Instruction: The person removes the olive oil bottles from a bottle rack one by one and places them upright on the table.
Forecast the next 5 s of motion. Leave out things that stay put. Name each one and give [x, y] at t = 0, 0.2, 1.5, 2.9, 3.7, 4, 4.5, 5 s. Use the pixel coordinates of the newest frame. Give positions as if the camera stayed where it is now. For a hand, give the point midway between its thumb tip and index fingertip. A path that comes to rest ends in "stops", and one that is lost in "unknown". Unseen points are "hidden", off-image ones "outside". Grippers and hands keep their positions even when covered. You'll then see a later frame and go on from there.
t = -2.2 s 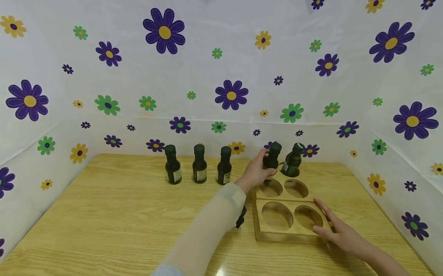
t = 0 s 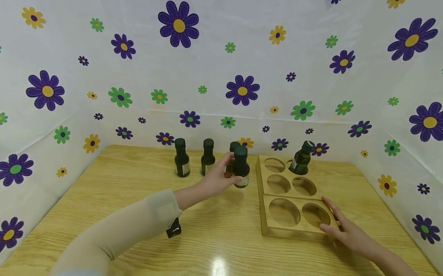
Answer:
dark green olive oil bottle with pale label: [241, 169] [231, 169] [193, 176] stops
left hand: [243, 166] [233, 168] [197, 172] [195, 173] [179, 171] [181, 176] [206, 179] [234, 182]

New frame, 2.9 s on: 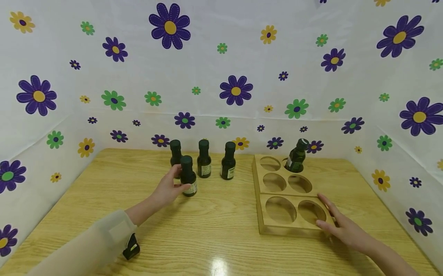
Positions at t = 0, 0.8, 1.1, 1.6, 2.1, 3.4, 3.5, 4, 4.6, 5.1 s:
left hand: [191, 174] [175, 173] [176, 178] [201, 180] [230, 182] [284, 155] [286, 154] [287, 151] [294, 154] [295, 152]

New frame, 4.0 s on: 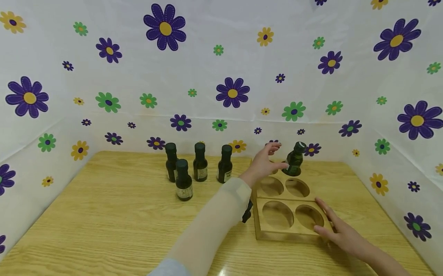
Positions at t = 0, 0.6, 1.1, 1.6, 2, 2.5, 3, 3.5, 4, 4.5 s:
green olive oil bottle with white-marked cap: [294, 160] [294, 160] [294, 160] [294, 160] [294, 160] [292, 158] [294, 155] [291, 150] [286, 152] [275, 158]
left hand: [284, 153] [292, 156] [292, 155] [294, 155] [292, 155] [290, 154] [291, 148] [288, 144] [283, 144] [272, 150]

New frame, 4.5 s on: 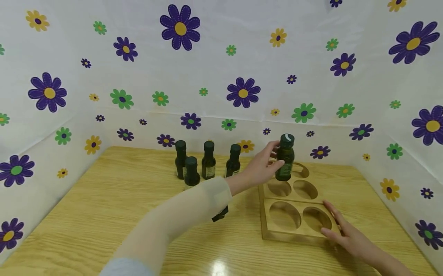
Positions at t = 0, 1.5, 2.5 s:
green olive oil bottle with white-marked cap: [284, 159] [236, 181] [223, 181]
left hand: [282, 151] [235, 173] [223, 173]

